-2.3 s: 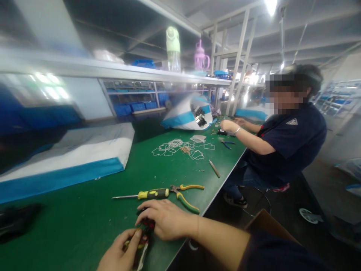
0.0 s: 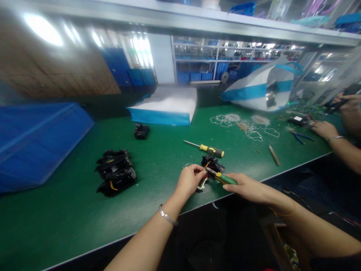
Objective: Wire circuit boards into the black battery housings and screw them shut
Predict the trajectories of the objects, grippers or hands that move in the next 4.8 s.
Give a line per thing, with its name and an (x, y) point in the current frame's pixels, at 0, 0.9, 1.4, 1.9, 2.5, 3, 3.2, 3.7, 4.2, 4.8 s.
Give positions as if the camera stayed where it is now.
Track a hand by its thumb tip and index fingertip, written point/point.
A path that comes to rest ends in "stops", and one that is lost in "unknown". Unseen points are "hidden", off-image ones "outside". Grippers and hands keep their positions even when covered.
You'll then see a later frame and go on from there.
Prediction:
yellow and green cutting pliers: (221, 177) (221, 176) (219, 176) (219, 173) (238, 172) (245, 157) (253, 160) stops
black battery housing: (213, 165) (213, 165) (213, 165) (213, 165) (213, 165) (213, 165) (212, 165) (246, 153) (266, 166) (262, 159)
white-framed circuit board with wires: (201, 183) (203, 182) (201, 183) (198, 180) (201, 180) (201, 179) (201, 179) (199, 175) (196, 174) (196, 174)
left hand: (207, 171)/(205, 172) (207, 172)/(205, 173) (206, 171)/(205, 174) (207, 171)/(202, 173) (206, 167)/(201, 171) (205, 169)/(202, 172) (207, 173)/(202, 173) (206, 183)/(204, 172) (201, 181)/(202, 173) (202, 181)/(201, 172)
right hand: (225, 187)/(221, 186) (223, 185)/(222, 184) (220, 184)/(223, 186) (219, 183)/(224, 184) (234, 177)/(231, 174) (240, 162)/(242, 152) (220, 172)/(220, 156) (246, 157)/(250, 153) (265, 173)/(266, 164) (261, 161)/(266, 158)

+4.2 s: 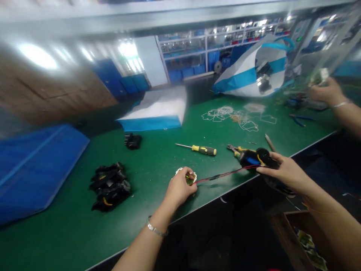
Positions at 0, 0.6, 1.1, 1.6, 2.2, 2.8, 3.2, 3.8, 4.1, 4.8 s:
black battery housing: (258, 160) (254, 152) (217, 155) (186, 171) (172, 167) (182, 172) (183, 173) (180, 172) (181, 171) (177, 171)
white-framed circuit board with wires: (188, 177) (189, 177) (183, 176) (210, 167) (240, 156) (227, 160) stops
left hand: (194, 184)/(193, 175) (194, 184)/(193, 174) (196, 174)/(179, 149) (179, 169)/(177, 156) (169, 167)/(166, 157) (184, 173)/(184, 164) (185, 174)/(187, 165) (181, 168)/(181, 163) (185, 170)/(184, 164) (180, 170)/(178, 167)
right hand: (256, 167)/(258, 157) (252, 155)/(258, 150) (219, 156)/(219, 144) (190, 181)/(188, 158) (201, 157)/(198, 158) (187, 177)/(191, 179) (188, 178)/(192, 182) (197, 169)/(198, 164) (191, 181)/(195, 181) (199, 177)/(200, 173)

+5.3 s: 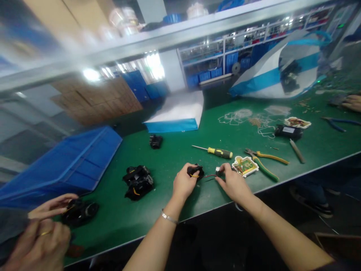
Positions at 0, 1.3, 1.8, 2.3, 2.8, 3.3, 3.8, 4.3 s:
black battery housing: (196, 172) (194, 169) (194, 170) (195, 170) (201, 168) (203, 168) (203, 166) (206, 168)
white-framed circuit board with wires: (245, 166) (235, 173) (227, 172) (227, 170) (227, 171) (227, 165) (225, 169) (227, 160)
left hand: (198, 171)/(197, 168) (198, 168)/(196, 167) (198, 168)/(196, 167) (197, 168)/(195, 166) (203, 166)/(200, 164) (204, 168)/(203, 164) (204, 164)/(201, 161) (209, 168)/(206, 162)
right hand: (218, 177)/(221, 169) (217, 158)/(216, 171) (203, 171)/(213, 185) (201, 181)/(214, 193) (207, 185)/(219, 197) (214, 169)/(222, 183) (206, 181)/(217, 194) (223, 161)/(231, 175)

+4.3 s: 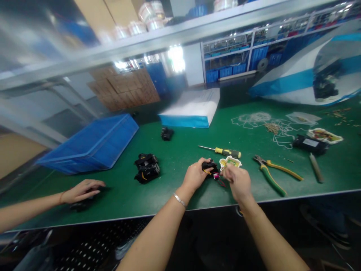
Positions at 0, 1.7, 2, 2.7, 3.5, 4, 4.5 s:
black battery housing: (209, 168) (169, 161) (180, 157) (179, 163) stops
white-framed circuit board with wires: (231, 164) hidden hidden (255, 185) (246, 217) (234, 197) (232, 188)
left hand: (212, 168)/(211, 161) (172, 157)/(169, 156) (179, 159)/(178, 154) (213, 172)/(211, 150) (242, 204)/(246, 197) (227, 187)/(231, 183) (225, 180)/(229, 179)

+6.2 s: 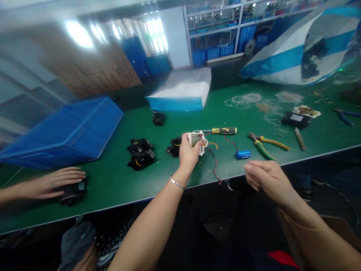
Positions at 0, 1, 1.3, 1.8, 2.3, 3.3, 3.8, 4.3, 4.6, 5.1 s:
white-framed circuit board with wires: (197, 142) (222, 149) (232, 152) hidden hidden hidden hidden hidden hidden hidden
black battery housing: (296, 119) (296, 119) (296, 119) (296, 119) (296, 119) (298, 116) (272, 121) (236, 128) (220, 157) (247, 165)
white-framed circuit board with wires: (307, 111) (307, 111) (307, 111) (307, 111) (307, 111) (307, 111) (265, 126) (210, 145) (206, 161) (204, 162)
left hand: (204, 143)/(196, 136) (225, 155)/(221, 148) (232, 158)/(230, 151) (237, 175)/(241, 164) (242, 175)/(244, 172) (221, 165)/(224, 162) (222, 164)/(224, 159) (209, 152)/(207, 129) (208, 166)/(213, 147) (208, 164)/(209, 159)
right hand: (245, 165)/(257, 182) (230, 171)/(255, 138) (234, 164)/(235, 155) unknown

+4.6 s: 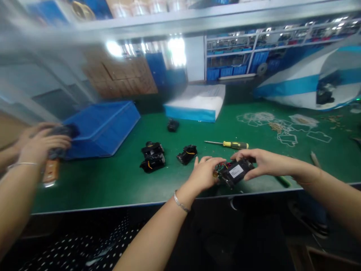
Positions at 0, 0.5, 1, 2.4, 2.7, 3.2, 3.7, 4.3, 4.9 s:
yellow and green cutting pliers: (283, 181) (283, 181) (283, 181) (283, 181) (283, 181) (276, 161) (284, 167) (251, 178) (253, 174)
black battery housing: (236, 171) (262, 183) (249, 165) (241, 164) stops
left hand: (220, 179)/(226, 160) (219, 177)/(220, 171) (219, 178)/(219, 171) (219, 179)/(215, 174) (219, 179)/(217, 174) (219, 175)/(221, 175) (223, 167)/(219, 175) (223, 163)/(222, 162) (223, 163)/(223, 163)
right hand: (246, 180)/(235, 164) (274, 190)/(265, 183) (262, 175)/(253, 174) (254, 185)/(241, 178) (265, 177)/(258, 172) (268, 169)/(279, 158) (283, 171)/(277, 165) (244, 189)/(234, 185) (238, 183)/(235, 186)

